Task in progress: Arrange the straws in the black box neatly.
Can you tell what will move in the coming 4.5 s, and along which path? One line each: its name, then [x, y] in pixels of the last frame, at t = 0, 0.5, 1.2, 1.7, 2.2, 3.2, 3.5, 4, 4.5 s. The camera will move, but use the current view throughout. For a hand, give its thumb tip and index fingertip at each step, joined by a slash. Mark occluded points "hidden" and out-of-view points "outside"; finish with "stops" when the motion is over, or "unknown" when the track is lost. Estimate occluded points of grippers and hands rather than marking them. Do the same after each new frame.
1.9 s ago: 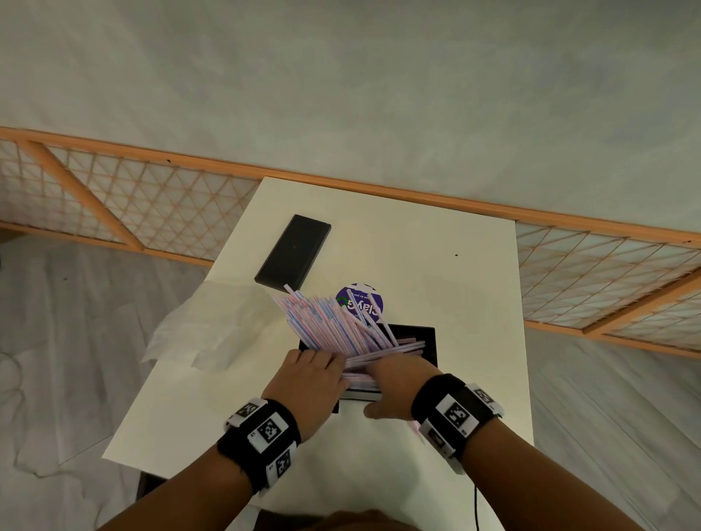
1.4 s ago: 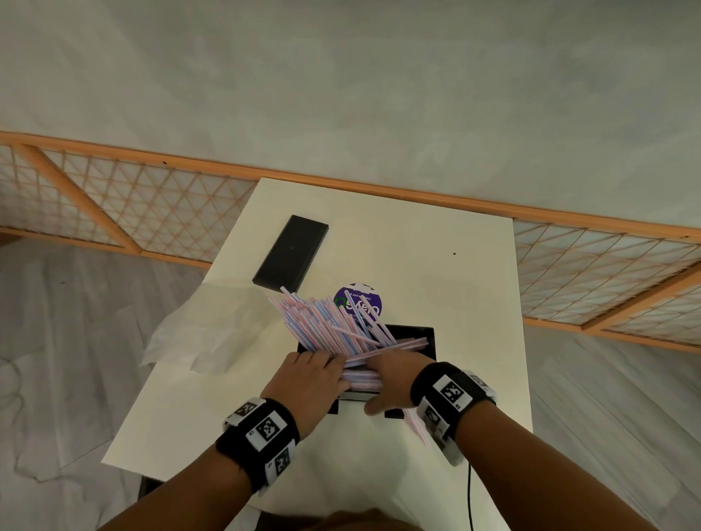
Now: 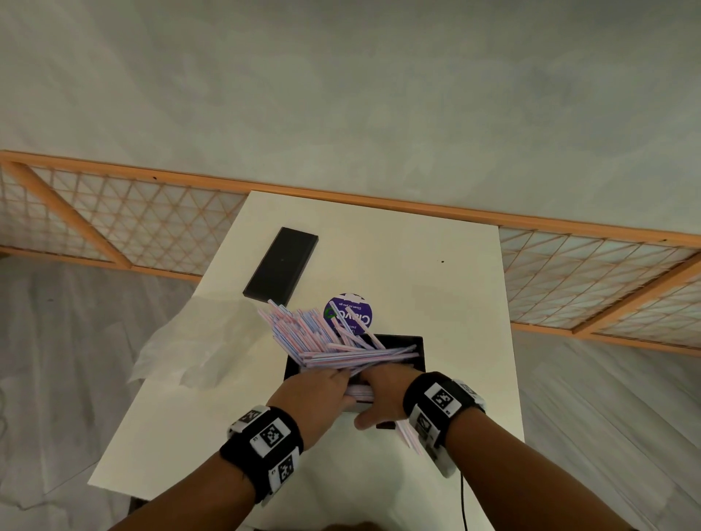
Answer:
bunch of pink, blue and white straws: [329, 345] [326, 346] [336, 358] [348, 367] [352, 363] [328, 353] [318, 352] [330, 355] [324, 351]
left hand: [356, 393]/[354, 366] [354, 398]/[352, 370] [342, 368]/[331, 343] [350, 342]/[347, 302] [350, 344]/[352, 326] [301, 360]/[314, 351] [292, 366]/[305, 351] [305, 366]/[317, 357] [308, 368]/[311, 366]
right hand: [356, 426]/[355, 393] [351, 408]/[351, 377] [374, 358]/[377, 357] [369, 346]/[383, 337] [372, 351]/[381, 340] [358, 360]/[352, 348] [334, 374]/[331, 359] [377, 381]/[379, 374] [357, 384]/[354, 370]

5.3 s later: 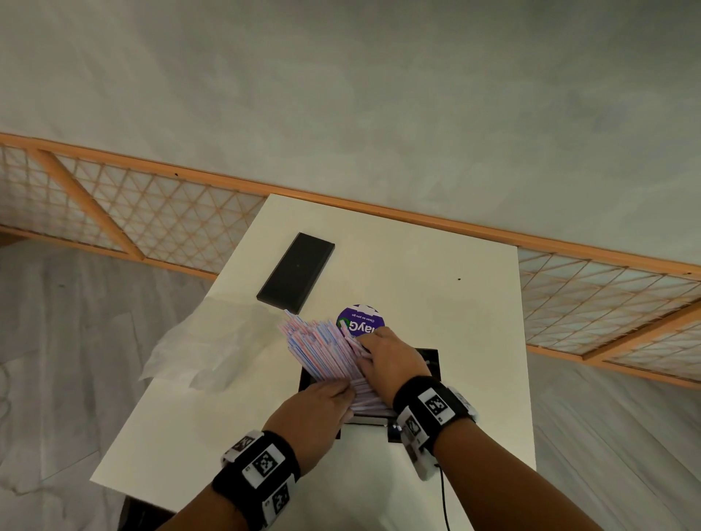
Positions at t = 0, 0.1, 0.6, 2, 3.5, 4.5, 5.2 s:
bunch of pink, blue and white straws: [337, 361] [339, 360] [348, 367] [356, 375] [347, 366] [338, 371] [335, 366]
left hand: [352, 417]/[353, 410] [354, 418]/[356, 414] [355, 418]/[358, 421] [349, 377]/[340, 367] [361, 409]/[366, 386] [323, 397]/[294, 411] [347, 409]/[318, 365]
right hand: [360, 357]/[361, 348] [368, 350]/[370, 348] [425, 321]/[430, 335] [423, 356]/[417, 336] [384, 342]/[382, 341] [366, 387]/[362, 363] [363, 385]/[361, 383]

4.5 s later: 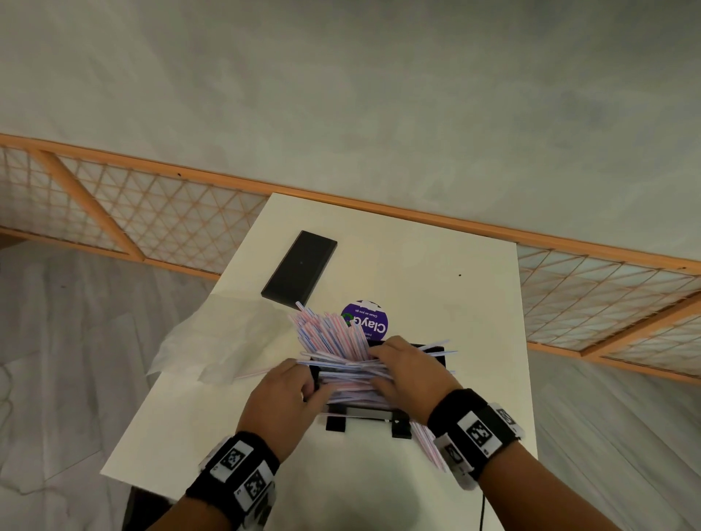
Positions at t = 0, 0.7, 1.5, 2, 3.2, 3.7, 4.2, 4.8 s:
bunch of pink, blue and white straws: [345, 361] [342, 357] [345, 355] [348, 357] [364, 371] [366, 370] [353, 368] [349, 367]
small bunch of pink straws: [427, 446] [427, 446] [427, 446] [427, 446] [428, 449] [424, 469] [365, 375] hidden
left hand: [331, 386]/[304, 399] [356, 397]/[326, 355] [372, 429]/[358, 375] [368, 410]/[351, 372] [365, 411]/[372, 388] [370, 408]/[373, 382] [341, 397]/[310, 349] [338, 394]/[329, 357]
right hand: [373, 377]/[368, 354] [369, 376]/[367, 374] [353, 407]/[364, 384] [357, 388]/[373, 372] [434, 462]/[439, 468] [442, 501]/[453, 505] [410, 387]/[399, 372] [396, 385]/[404, 382]

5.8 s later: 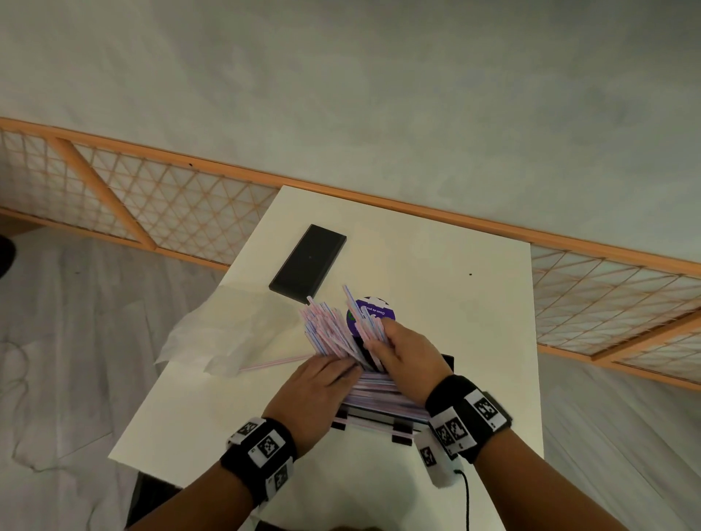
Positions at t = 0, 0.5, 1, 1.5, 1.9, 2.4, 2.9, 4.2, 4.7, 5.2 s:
left hand: [335, 393]/[357, 369] [346, 385]/[347, 368] [334, 377]/[310, 347] [346, 393]/[324, 340] [354, 411]/[355, 363] [352, 399]/[354, 374] [350, 390]/[356, 377] [334, 365]/[307, 336] [338, 334]/[336, 318] [357, 330]/[350, 307]
right hand: [370, 341]/[374, 341] [372, 363]/[370, 359] [356, 385]/[369, 366] [347, 389]/[366, 367] [371, 350]/[378, 364] [350, 358]/[361, 367] [375, 335]/[379, 337] [362, 338]/[372, 352] [328, 361]/[344, 363] [337, 340]/[340, 343]

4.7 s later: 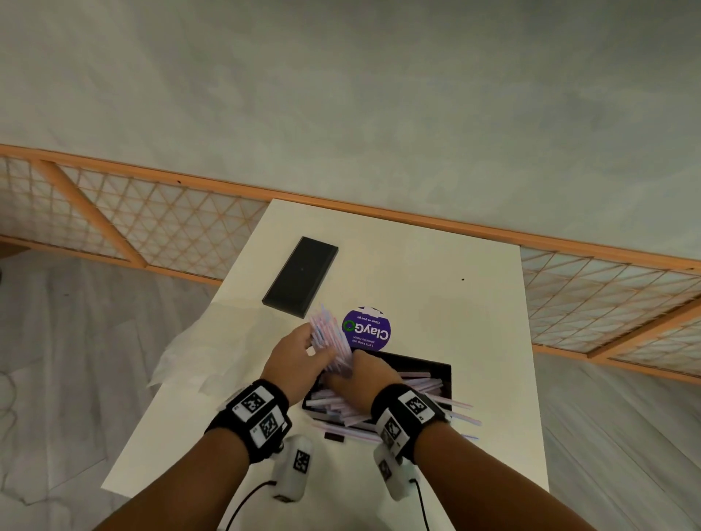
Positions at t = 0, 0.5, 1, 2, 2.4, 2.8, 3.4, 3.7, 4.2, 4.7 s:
bunch of pink, blue and white straws: [342, 370] [344, 369] [346, 374] [346, 373] [347, 376] [350, 377] [404, 390] [407, 394] [403, 391] [385, 386]
single pale straw: hidden hidden [444, 526] [444, 526] [444, 526] [444, 526] [444, 526] [444, 526] [462, 513] [476, 442]
left hand: [334, 348]/[332, 331] [353, 343]/[344, 321] [338, 369]/[297, 317] [342, 330]/[301, 306] [355, 330]/[349, 335] [323, 266]/[330, 290] [416, 353]/[400, 353] [423, 395]/[411, 371] [411, 396]/[404, 365] [345, 362]/[343, 347]
right hand: [324, 375]/[341, 376] [333, 354]/[336, 357] [341, 346]/[352, 356] [366, 371]/[364, 363] [370, 381]/[369, 365] [369, 379]/[367, 365] [432, 454]/[430, 436] outside/[431, 503] [440, 524]/[431, 523] [413, 435]/[410, 433]

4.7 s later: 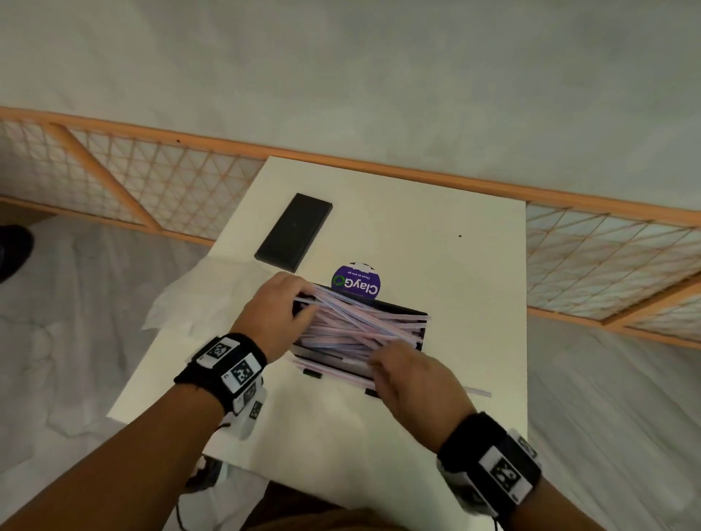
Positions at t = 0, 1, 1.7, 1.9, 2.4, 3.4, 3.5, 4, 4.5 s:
bunch of pink, blue and white straws: [356, 331] [331, 333] [335, 339] [331, 338] [338, 337] [333, 344] [334, 344] [336, 344] [335, 351]
left hand: [316, 306]/[315, 292] [327, 333]/[326, 309] [329, 344]/[333, 303] [325, 343]/[326, 296] [325, 343]/[328, 304] [329, 345]/[332, 315] [328, 342]/[335, 320] [325, 341]/[333, 316] [319, 342]/[326, 316]
right hand: [376, 374]/[374, 373] [334, 320]/[345, 322] [336, 357]/[336, 327] [327, 345]/[329, 314] [344, 365]/[352, 347] [336, 338]/[338, 334] [336, 340]/[341, 340] [323, 351]/[329, 342] [313, 363]/[325, 339]

